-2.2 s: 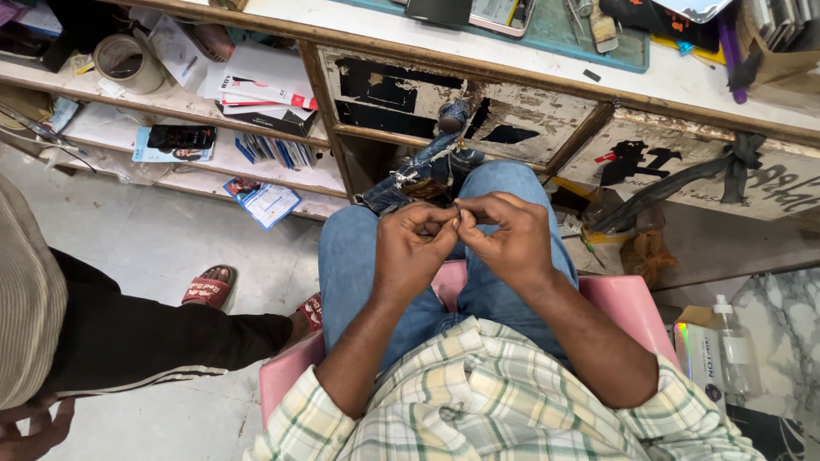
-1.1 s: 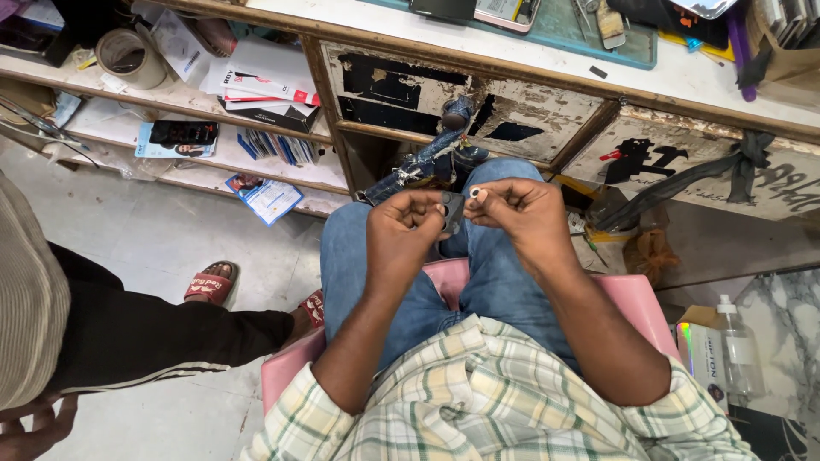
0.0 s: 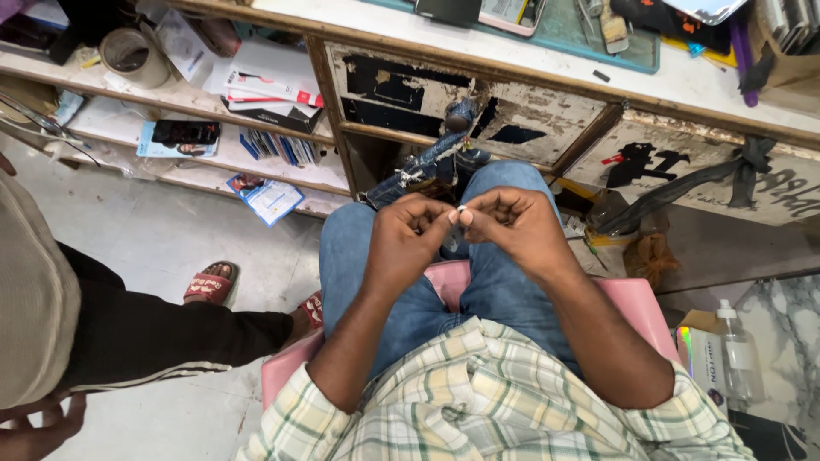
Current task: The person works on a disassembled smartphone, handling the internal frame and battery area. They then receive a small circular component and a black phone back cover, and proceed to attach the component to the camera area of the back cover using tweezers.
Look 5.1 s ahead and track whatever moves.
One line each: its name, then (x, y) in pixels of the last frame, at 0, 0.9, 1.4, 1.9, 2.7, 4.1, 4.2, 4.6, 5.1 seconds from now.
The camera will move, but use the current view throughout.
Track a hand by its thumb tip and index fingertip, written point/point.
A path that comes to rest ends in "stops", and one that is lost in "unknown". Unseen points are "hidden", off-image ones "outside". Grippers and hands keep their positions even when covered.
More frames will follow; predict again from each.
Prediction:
small round white component: (461, 209) (492, 184) (491, 183) (484, 182) stops
small black camera bracket: (454, 238) hidden hidden hidden hidden hidden hidden outside hidden
left hand: (453, 215)/(455, 214) outside outside outside outside outside outside outside outside
right hand: (471, 215)/(466, 210) (500, 186)/(494, 187) (498, 186)/(493, 185) (489, 187)/(485, 185) (488, 184)/(485, 184) unknown

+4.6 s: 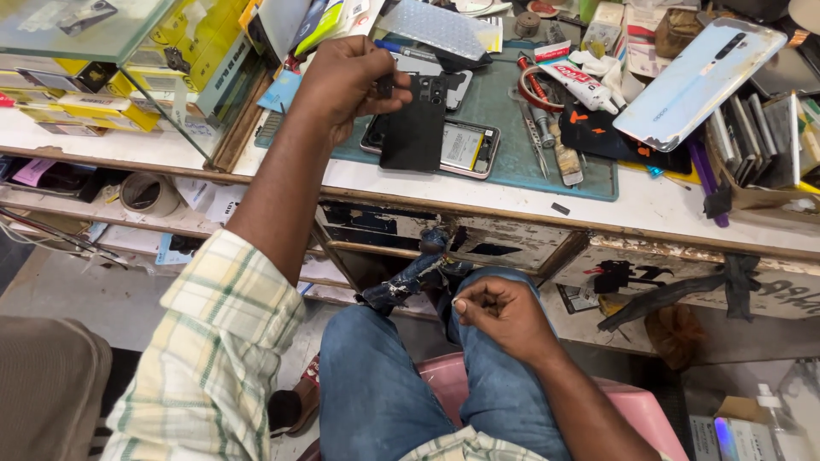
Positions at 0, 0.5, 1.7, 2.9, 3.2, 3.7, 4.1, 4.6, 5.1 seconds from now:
black phone back cover: (414, 124) (414, 124) (375, 203) (440, 342) (432, 344) (431, 343) (416, 351) stops
small round white component: (455, 301) (455, 299) (456, 298) (467, 298) (477, 290) (468, 299) (455, 306) stops
left hand: (391, 58)/(388, 66) (432, 97)/(374, 77) (326, 179)/(391, 162) (420, 317)/(432, 311) (413, 321)/(422, 313) (410, 322)/(420, 312) (388, 334)/(446, 335) (380, 327)/(441, 326) (388, 330)/(438, 326)
right hand: (461, 306)/(459, 304) (460, 305)/(459, 304) (463, 302)/(462, 298) (474, 302)/(472, 295) (483, 293)/(476, 288) (474, 302)/(469, 296) (463, 308)/(457, 303) (463, 314)/(466, 314) (457, 320)/(457, 309)

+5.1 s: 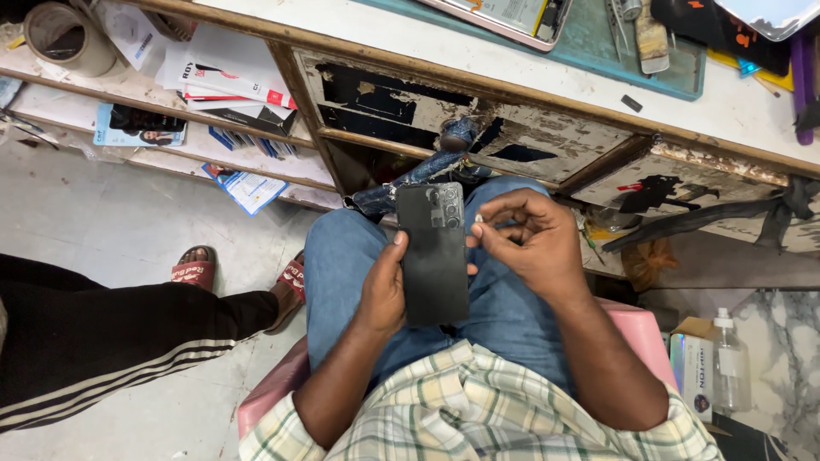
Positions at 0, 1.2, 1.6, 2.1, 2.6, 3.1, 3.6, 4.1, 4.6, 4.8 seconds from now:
small round white component: (479, 219) (461, 224) (463, 223) (465, 221) (461, 221) (455, 224) stops
left hand: (399, 232)/(456, 233) (432, 240)/(444, 239) (421, 234)/(442, 237) (416, 234)/(438, 243) (423, 239)/(445, 250) (426, 238)/(445, 243) (431, 240)/(447, 246) stops
right hand: (482, 228)/(483, 215) (471, 226)/(471, 224) (469, 225)/(472, 223) (469, 223)/(475, 222) (467, 223)/(475, 218) (474, 220)/(472, 213) (459, 233)/(458, 216) (467, 227)/(469, 218) (460, 234)/(464, 222) (459, 233)/(465, 222)

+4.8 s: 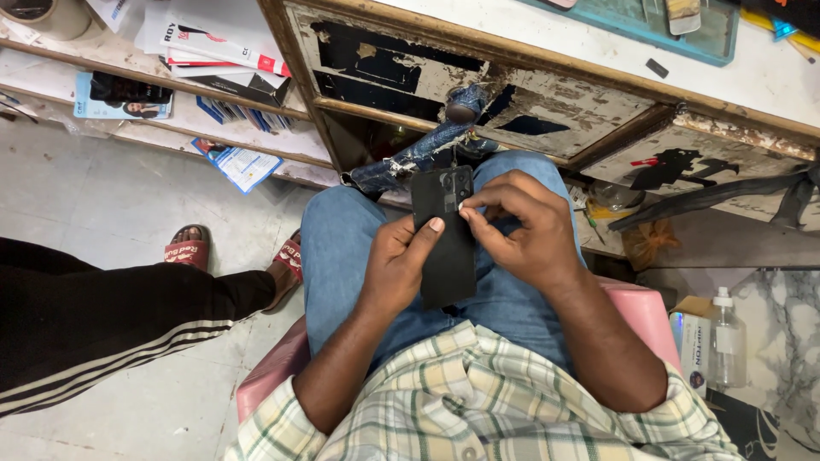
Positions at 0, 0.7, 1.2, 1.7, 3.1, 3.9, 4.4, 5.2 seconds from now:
black phone back cover: (445, 237) (438, 237) (431, 241) (429, 242) (437, 234) (439, 244) (485, 223) (449, 216)
small round white component: (463, 207) (460, 213) (454, 218) (451, 219) (462, 210) (468, 266) (472, 238) (478, 202)
left hand: (437, 224)/(453, 230) (452, 227)/(455, 216) (451, 223)/(449, 222) (450, 224)/(447, 219) (441, 220)/(443, 213) (439, 245)/(426, 222) (310, 235)/(351, 145) (432, 229)/(429, 211)
right hand: (464, 213)/(470, 201) (462, 214)/(479, 188) (462, 217)/(463, 200) (458, 221)/(460, 200) (468, 211)/(474, 191) (460, 281)/(477, 279) (500, 233)/(519, 237) (482, 202)/(489, 178)

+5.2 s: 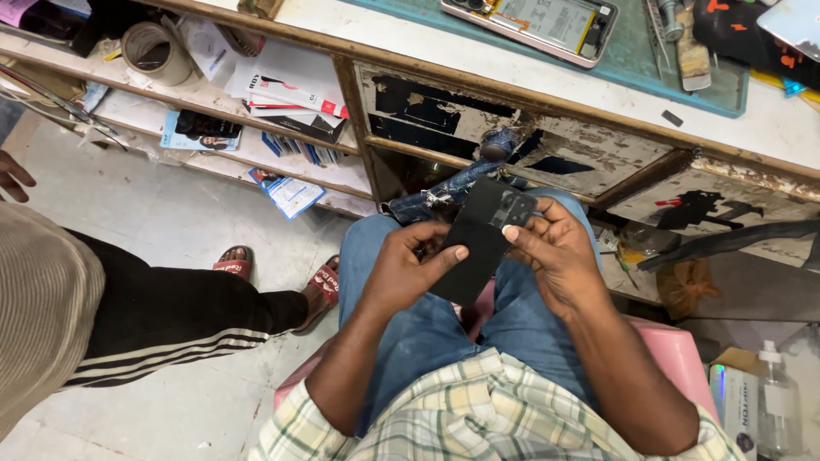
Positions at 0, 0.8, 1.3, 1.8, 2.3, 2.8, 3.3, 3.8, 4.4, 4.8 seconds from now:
black phone back cover: (480, 242) (454, 271) (455, 276) (456, 274) (450, 264) (469, 275) (456, 268) (460, 278) stops
small round white component: (507, 230) (473, 251) (476, 254) (474, 251) (456, 240) (471, 249) (467, 240) (478, 253) stops
small black camera bracket: hidden hidden hidden hidden hidden hidden (500, 220) (502, 239) (499, 235) (492, 239)
left hand: (464, 253)/(462, 237) (470, 252)/(468, 241) (473, 257)/(470, 244) (473, 252)/(469, 242) (455, 240)/(460, 210) (468, 250)/(474, 211) (466, 241)/(467, 232) (477, 254)/(474, 248) stops
right hand: (511, 230)/(518, 209) (491, 245)/(492, 228) (502, 229)/(491, 229) (506, 238)/(493, 242) (491, 253)/(485, 241) (482, 263)/(481, 245) (517, 230)/(509, 209) (511, 239)/(503, 212) (513, 233)/(507, 219) (508, 237)/(504, 217)

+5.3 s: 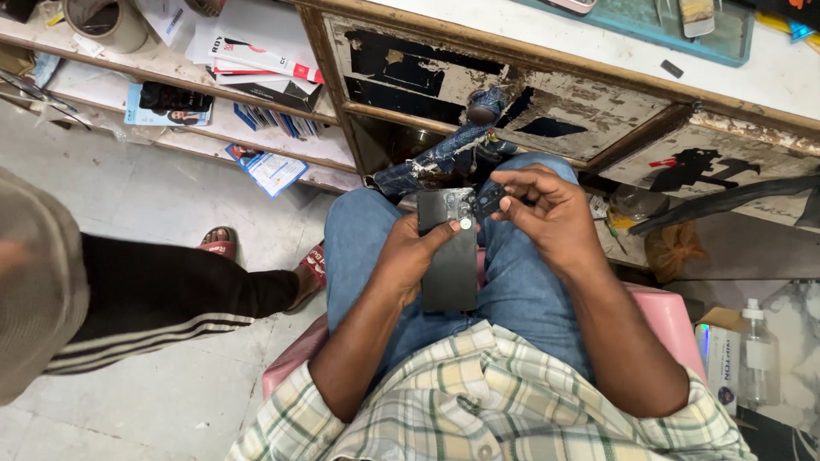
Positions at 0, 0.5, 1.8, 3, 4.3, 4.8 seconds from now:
small round white component: (465, 223) (463, 220) (479, 235) (477, 234) (477, 238) (452, 212)
small black camera bracket: (488, 201) (488, 202) (475, 217) (472, 215) (475, 219) (443, 194)
left hand: (457, 225)/(467, 220) (454, 222)/(464, 218) (450, 217)/(469, 227) (467, 228)/(474, 228) (474, 236)/(475, 227) (449, 208)/(451, 200)
right hand: (502, 201)/(496, 178) (510, 201)/(502, 194) (490, 213)/(483, 198) (483, 216)/(479, 198) (488, 215)/(482, 201) (484, 219)/(477, 210)

